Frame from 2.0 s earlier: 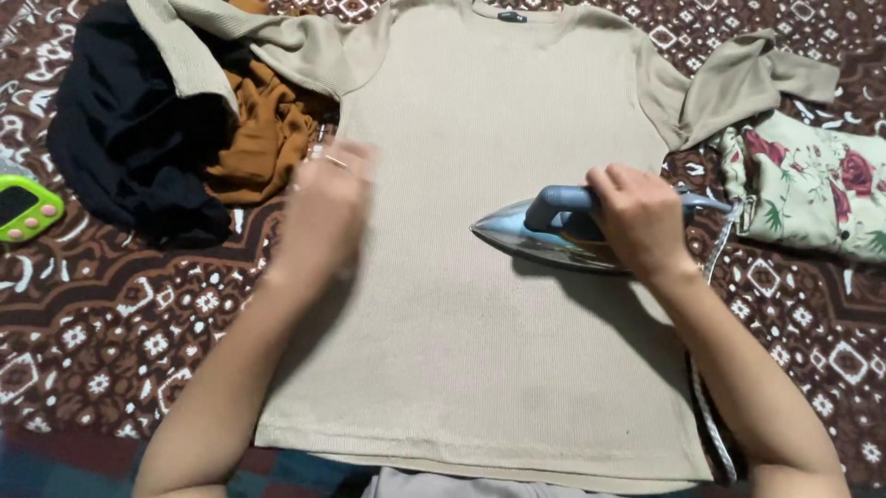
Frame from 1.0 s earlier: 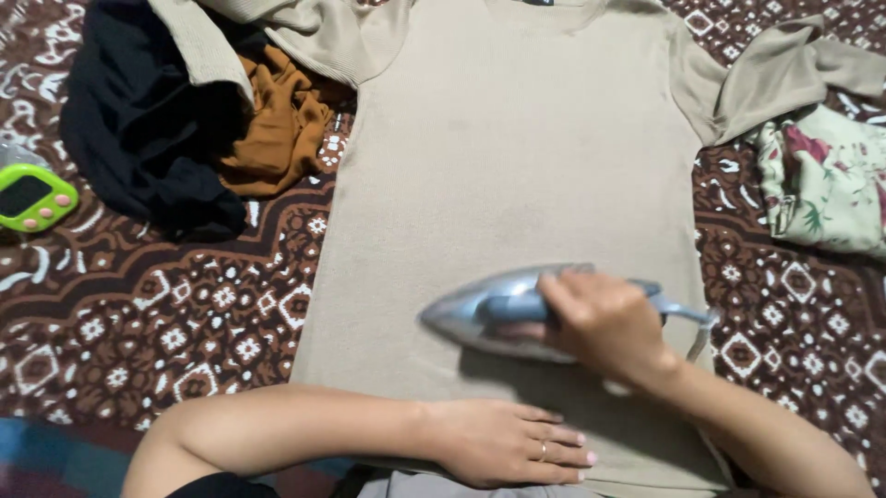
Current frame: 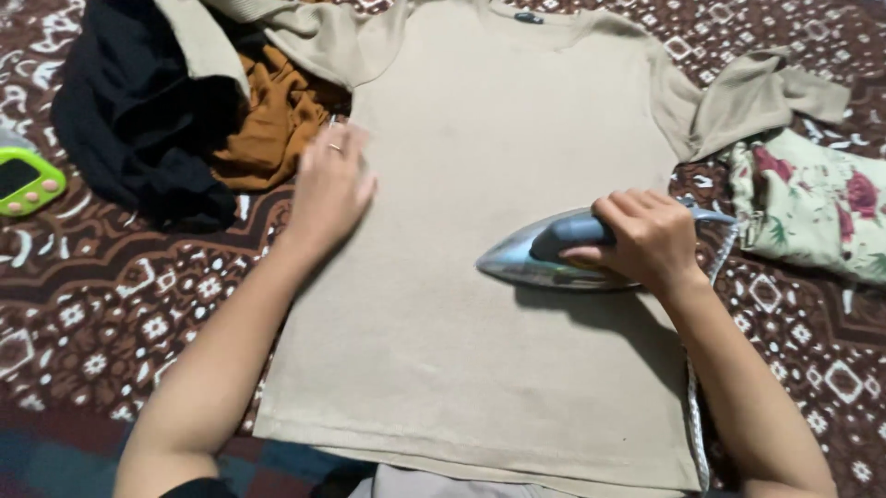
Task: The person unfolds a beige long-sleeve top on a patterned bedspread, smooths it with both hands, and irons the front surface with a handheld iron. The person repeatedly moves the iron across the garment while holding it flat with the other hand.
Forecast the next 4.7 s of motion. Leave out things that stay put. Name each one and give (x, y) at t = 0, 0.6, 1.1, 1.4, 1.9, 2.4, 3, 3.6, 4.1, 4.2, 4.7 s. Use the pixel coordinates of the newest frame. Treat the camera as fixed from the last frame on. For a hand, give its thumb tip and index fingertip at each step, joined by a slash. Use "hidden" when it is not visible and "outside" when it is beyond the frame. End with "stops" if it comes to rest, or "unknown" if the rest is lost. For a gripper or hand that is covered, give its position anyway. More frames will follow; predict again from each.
blue and silver clothes iron: (579, 250) (564, 182) (510, 217) (512, 124) (550, 146) (489, 200) (507, 60) (424, 340) (495, 213) (462, 258) (418, 156)
left hand: (381, 182)/(370, 141) (363, 150)/(356, 148) (345, 143)/(339, 140) (344, 145)/(340, 144) (347, 143)/(342, 142) (346, 145)/(341, 145) (346, 142)/(337, 147) (347, 142)/(341, 137) (343, 173)/(338, 166) (344, 174)/(340, 165) (335, 162)/(332, 161)
right hand: (564, 251)/(597, 214) (522, 170)/(571, 146) (489, 217)/(501, 176) (468, 118)/(506, 88) (516, 132)/(545, 103) (449, 201)/(481, 171) (470, 18)/(505, 1) (411, 365)/(406, 335) (468, 218)/(477, 179) (449, 281)/(448, 240) (398, 178)/(394, 133)

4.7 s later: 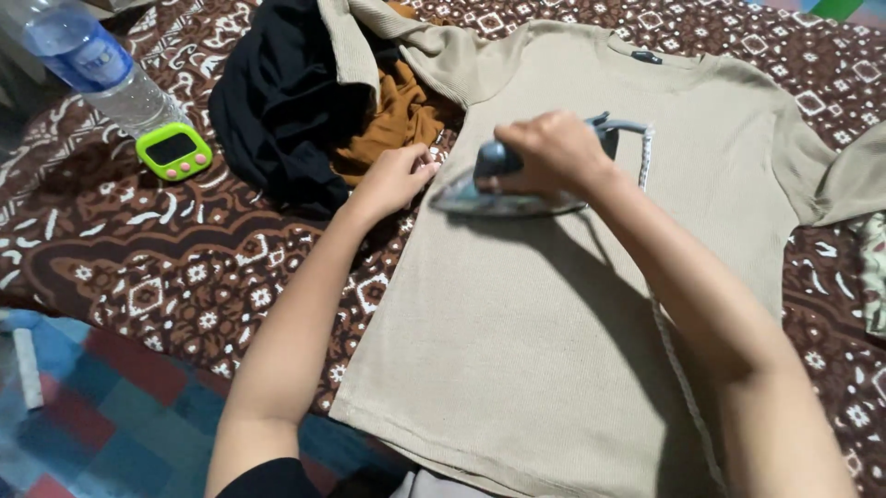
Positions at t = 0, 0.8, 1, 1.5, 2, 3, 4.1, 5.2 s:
blue and silver clothes iron: (519, 176) (584, 159) (562, 230) (537, 253) (543, 236) (482, 327) (700, 387) (745, 486)
left hand: (435, 170)/(432, 170) (438, 168)/(435, 166) (437, 169)/(434, 165) (435, 169)/(429, 173) (442, 179)/(437, 177) (439, 180)/(430, 183) (441, 183)/(437, 142) (440, 180)/(440, 150)
right hand: (495, 194)/(501, 151) (546, 140)/(583, 121) (526, 229)/(546, 193) (523, 235)/(528, 220) (516, 233)/(530, 199) (453, 339)/(457, 297) (675, 376)/(689, 351) outside/(751, 475)

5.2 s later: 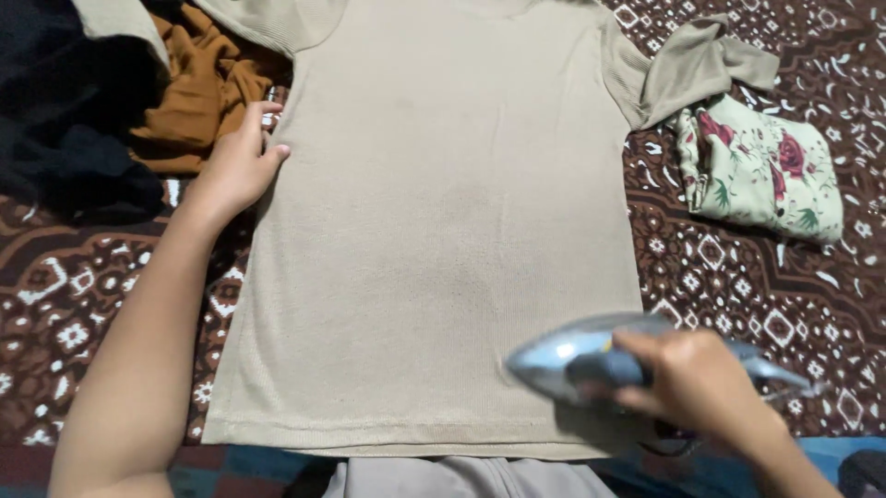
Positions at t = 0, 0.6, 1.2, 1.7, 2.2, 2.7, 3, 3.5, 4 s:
blue and silver clothes iron: (623, 368) (579, 189) (571, 82) (562, 93) (540, 149) (540, 76) (495, 263) (494, 100) (543, 151)
right hand: (612, 385)/(625, 357) (540, 185)/(585, 159) (533, 36)/(577, 48) (529, 69)/(560, 58) (513, 136)/(542, 103) (503, 51)/(541, 41) (492, 296)/(500, 262) (452, 100)/(484, 52) (514, 122)/(545, 99)

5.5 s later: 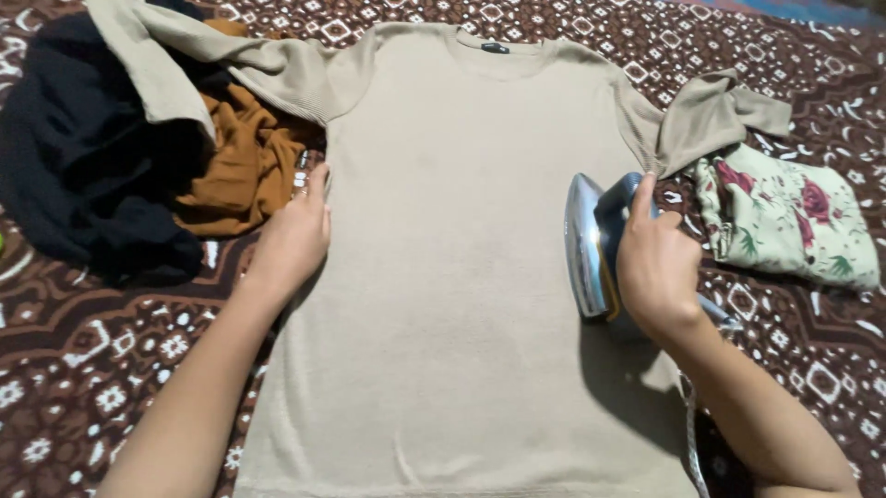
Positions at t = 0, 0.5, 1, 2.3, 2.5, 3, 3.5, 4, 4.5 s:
blue and silver clothes iron: (613, 249) (590, 118) (588, 274) (590, 276) (588, 263) (587, 263) (597, 241) (604, 247) (617, 284)
left hand: (323, 210)/(327, 167) (323, 209)/(325, 164) (318, 206)/(317, 163) (523, 433)/(551, 371) (525, 435)/(552, 372) (523, 432)/(549, 372) (519, 427)/(546, 368) (517, 426)/(545, 368) (517, 442)/(545, 387)
right hand: (652, 220)/(652, 176) (618, 77)/(623, 50) (630, 259)/(621, 211) (611, 250)/(585, 208) (604, 233)/(583, 201) (604, 217)/(615, 227) (615, 196)/(629, 220) (618, 198)/(636, 216) (630, 250)/(646, 264)

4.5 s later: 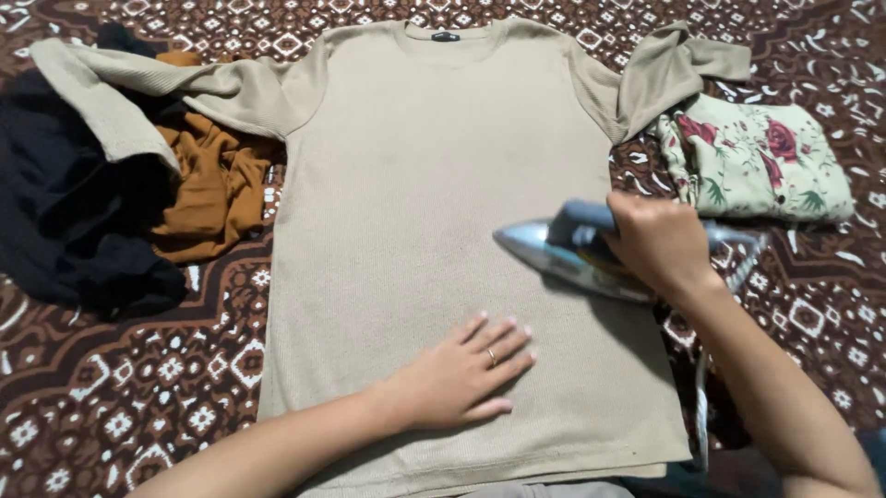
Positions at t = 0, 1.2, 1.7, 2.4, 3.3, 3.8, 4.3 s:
blue and silver clothes iron: (595, 250) (613, 307) (622, 356) (555, 85) (586, 146) (573, 74) (595, 152)
left hand: (512, 416)/(535, 361) (512, 409)/(516, 395) (466, 300)/(462, 244) (474, 304)/(468, 249) stops
right hand: (603, 215)/(621, 227) (640, 297)/(617, 295) (637, 323)/(659, 340) (590, 32)/(590, 37) (586, 96)/(625, 76) (584, 23)/(606, 9) (596, 102)/(638, 78)

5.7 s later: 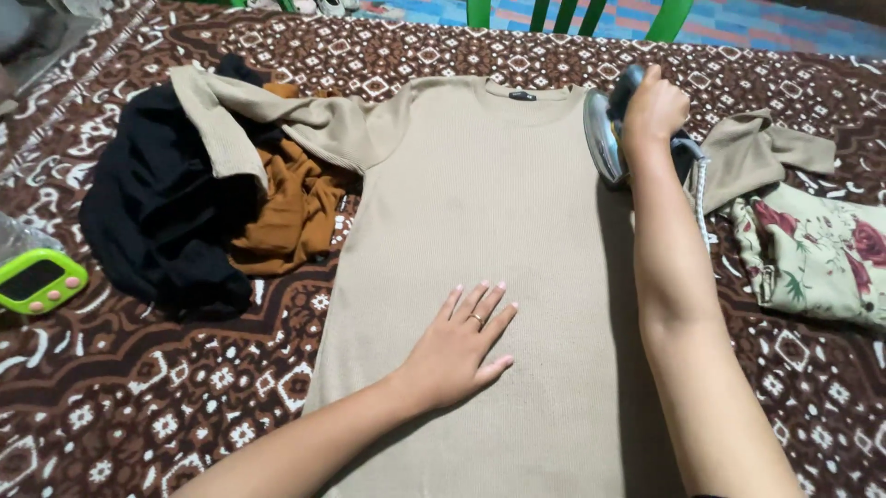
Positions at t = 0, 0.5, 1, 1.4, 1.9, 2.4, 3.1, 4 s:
blue and silver clothes iron: (623, 133) (610, 221) (587, 154) (597, 246) (577, 202) (595, 265) (625, 151) (616, 183)
left hand: (512, 363)/(515, 308) (511, 364)/(515, 311) (512, 363)/(516, 309) (520, 382)/(529, 343) (533, 456)/(565, 409) (535, 452)/(565, 409) (537, 449)/(565, 406) (467, 329)/(471, 282)
right hand: (658, 92)/(654, 85) (628, 200)/(616, 162) (621, 120)/(612, 106) (621, 226)/(595, 214) (604, 174)/(594, 166) (613, 247)/(590, 232) (655, 112)/(662, 90) (645, 154)/(641, 139)

